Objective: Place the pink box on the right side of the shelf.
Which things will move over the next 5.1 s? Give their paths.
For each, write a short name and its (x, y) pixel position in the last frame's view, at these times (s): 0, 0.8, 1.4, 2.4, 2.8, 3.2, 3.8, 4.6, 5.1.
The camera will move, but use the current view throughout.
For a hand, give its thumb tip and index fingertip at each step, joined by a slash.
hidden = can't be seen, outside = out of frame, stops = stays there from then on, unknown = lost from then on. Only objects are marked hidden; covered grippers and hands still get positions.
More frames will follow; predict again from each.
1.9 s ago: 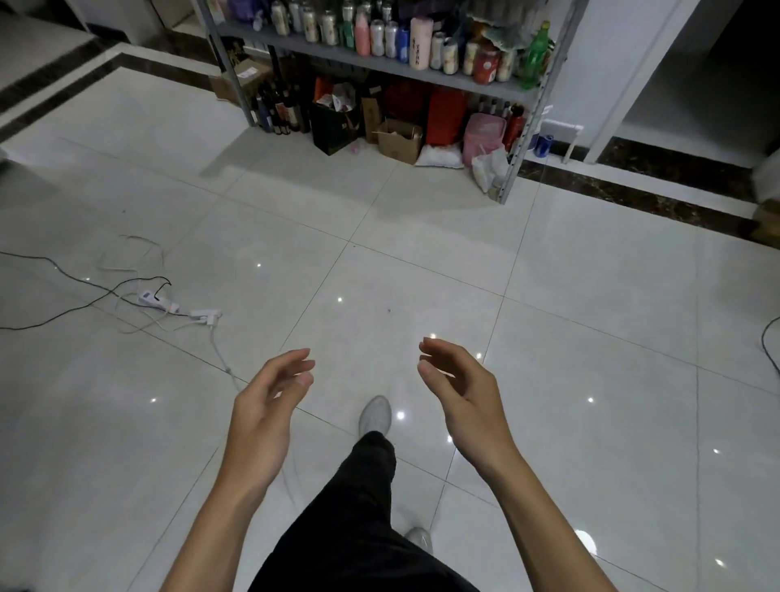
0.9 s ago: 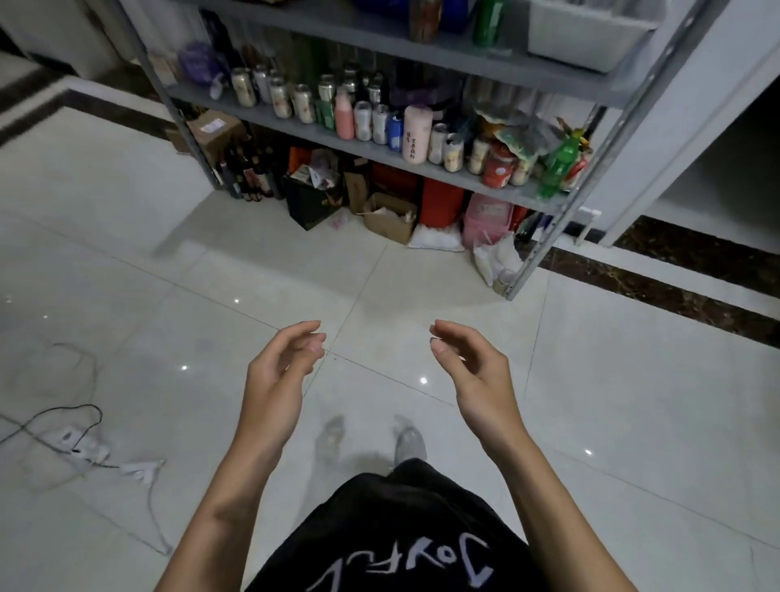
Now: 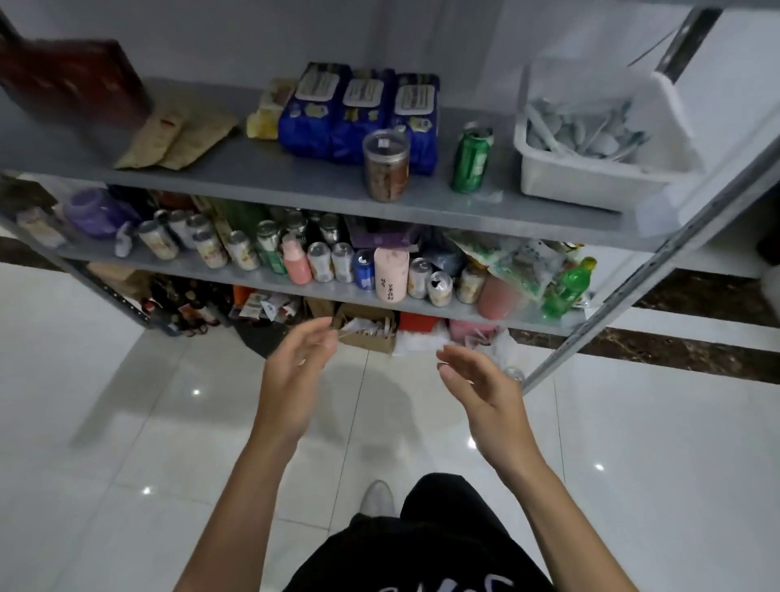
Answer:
left hand: (331, 336)/(337, 320) outside outside outside outside outside outside outside outside
right hand: (441, 370)/(439, 351) outside outside outside outside outside outside outside outside

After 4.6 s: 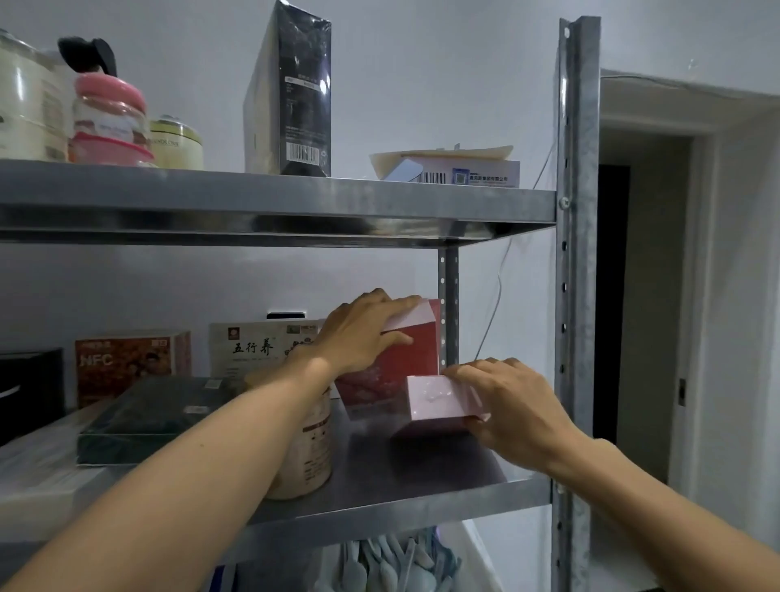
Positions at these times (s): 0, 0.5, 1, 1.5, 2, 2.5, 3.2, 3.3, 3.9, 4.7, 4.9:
pink blossom box: (385, 356) (381, 368) (370, 364) (363, 367) (362, 368) (349, 363) (332, 364) (331, 365) (331, 343) (359, 325) (365, 322)
pink blossom box: (448, 405) (440, 397) (432, 380) (432, 371) (428, 372) (415, 374) (387, 377) (387, 377) (387, 375) (405, 367) (411, 365)
left hand: (411, 331)/(416, 286) (390, 366)/(400, 313) (353, 329)/(359, 303) (342, 330)/(349, 301) (353, 332)/(326, 292) (354, 383)/(338, 344) (327, 383)/(310, 314) (346, 373)/(316, 303) (388, 365)/(343, 347) (418, 390)/(382, 340) (423, 387)/(388, 337)
right hand: (461, 425)/(445, 371) (455, 403)/(440, 349) (431, 358)/(424, 314) (417, 352)/(427, 303) (415, 346)/(475, 288) (412, 356)/(448, 327) (387, 359)/(420, 329) (386, 358)/(419, 329) (409, 343)/(415, 330) (425, 341)/(433, 334) (430, 339)/(440, 335)

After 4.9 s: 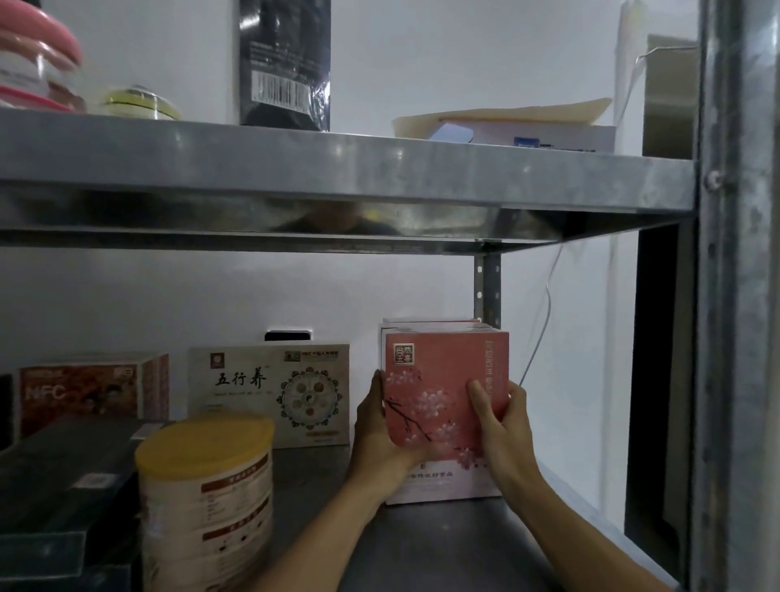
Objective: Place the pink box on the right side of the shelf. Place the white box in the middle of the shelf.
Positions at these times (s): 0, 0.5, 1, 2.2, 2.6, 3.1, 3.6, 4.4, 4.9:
pink blossom box: (383, 354) (392, 357) (393, 361) (387, 359) (388, 358) (388, 360) (391, 368) (389, 375) (389, 375)
pink blossom box: (446, 415) (454, 410) (453, 408) (446, 404) (448, 404) (449, 403) (452, 402) (452, 371) (452, 371)
left hand: (466, 453)/(414, 375) (470, 455)/(405, 369) (461, 457)/(413, 374) (448, 460)/(406, 376) (458, 458)/(397, 367) (459, 459)/(399, 368) (437, 441)/(410, 384) outside unknown
right hand: (475, 381)/(486, 372) (484, 377)/(491, 371) (508, 358)/(479, 365) (479, 359)/(466, 360) (481, 357)/(471, 360) (481, 359)/(470, 366) (482, 368)/(528, 358) outside/(306, 584) unknown

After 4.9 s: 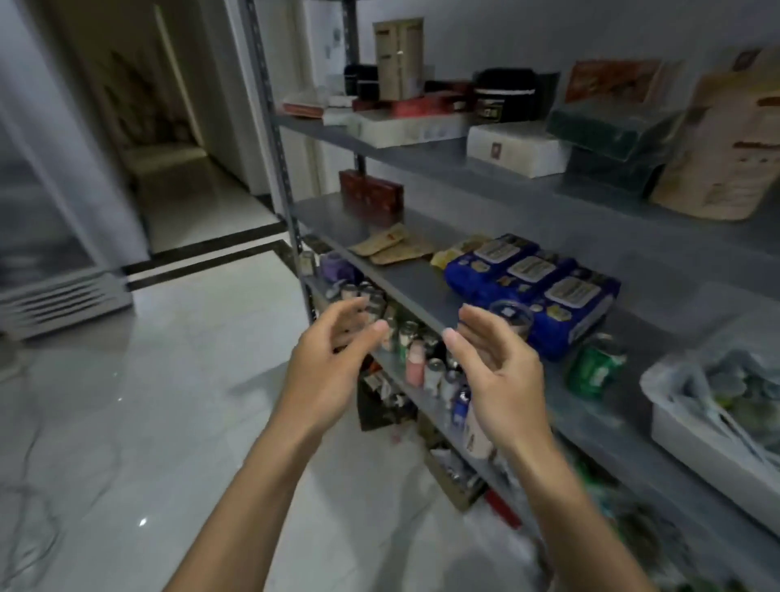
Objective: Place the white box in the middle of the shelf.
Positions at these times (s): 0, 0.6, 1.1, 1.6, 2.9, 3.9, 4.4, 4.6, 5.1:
beige can with yellow lid: (400, 59) (400, 59) (400, 59) (400, 59) (400, 59) (386, 52) (372, 50) (371, 50) (363, 49)
left hand: (383, 318)/(374, 297) (283, 356)/(282, 344) (281, 276)/(284, 270) (321, 202)/(322, 197) (367, 107)/(382, 86) (398, 102)/(400, 62) (389, 96)/(392, 64) (389, 96)/(394, 67) (384, 92)/(395, 70)
right hand: (444, 330)/(456, 303) (332, 373)/(344, 356) (317, 262)/(329, 255) (340, 216)/(348, 211) (368, 138)/(380, 106) (371, 135)/(380, 105) (371, 138)/(381, 106) (367, 137)/(375, 104) (363, 143)/(374, 109)

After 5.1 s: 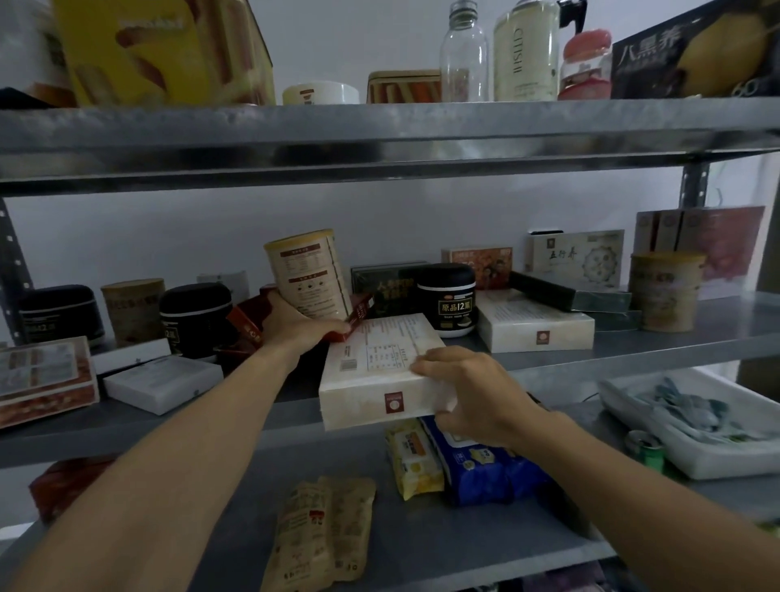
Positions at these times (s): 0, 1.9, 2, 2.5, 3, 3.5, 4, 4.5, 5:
white box with calligraphy: (384, 369) (392, 335) (392, 332) (367, 327) (373, 324) (368, 338) (384, 329) (446, 295) (576, 258)
beige can with yellow lid: (310, 280) (317, 306) (317, 306) (309, 300) stops
flat red box: (339, 325) (274, 325) (273, 325) hidden hidden hidden hidden hidden (357, 340)
left hand: (359, 326)/(298, 294) (333, 334)/(303, 315) (326, 354)/(288, 319) (332, 368)/(309, 283) (349, 329)/(305, 270) (325, 337)/(273, 285) (335, 316)/(289, 260) (391, 278)/(362, 235) (527, 235)/(493, 185)
right hand: (431, 411)/(407, 355) (435, 329)/(414, 282) (434, 328)/(416, 275) (409, 319)/(398, 257) (377, 313)/(406, 260) (367, 339)/(419, 280) (386, 325)/(451, 268) (454, 292)/(543, 225) (603, 260)/(741, 197)

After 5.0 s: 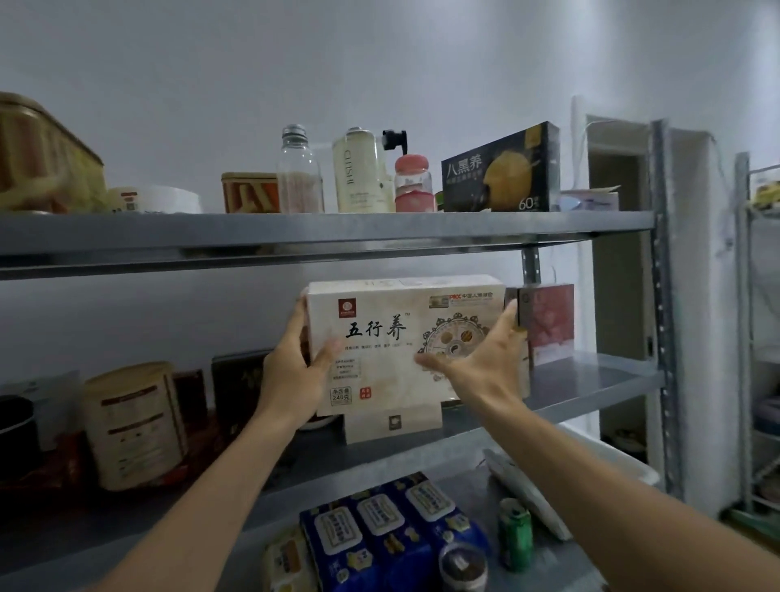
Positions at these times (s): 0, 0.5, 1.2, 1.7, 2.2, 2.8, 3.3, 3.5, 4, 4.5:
white box with calligraphy: (408, 345) (474, 316) (475, 291) (479, 300) (474, 319) (463, 324) (453, 333) stops
left hand: (340, 335)/(308, 288) (419, 314)/(399, 279) (436, 291)/(414, 273) (449, 295)/(423, 280) (445, 310)/(426, 301) (434, 315)/(416, 305) (423, 330)/(408, 325) stops
right hand: (413, 353)/(513, 295) (483, 327)/(541, 286) (484, 293)/(520, 266) (491, 295)/(518, 272) (485, 306)/(502, 298) (481, 317)/(494, 309) (472, 327)/(481, 319) stops

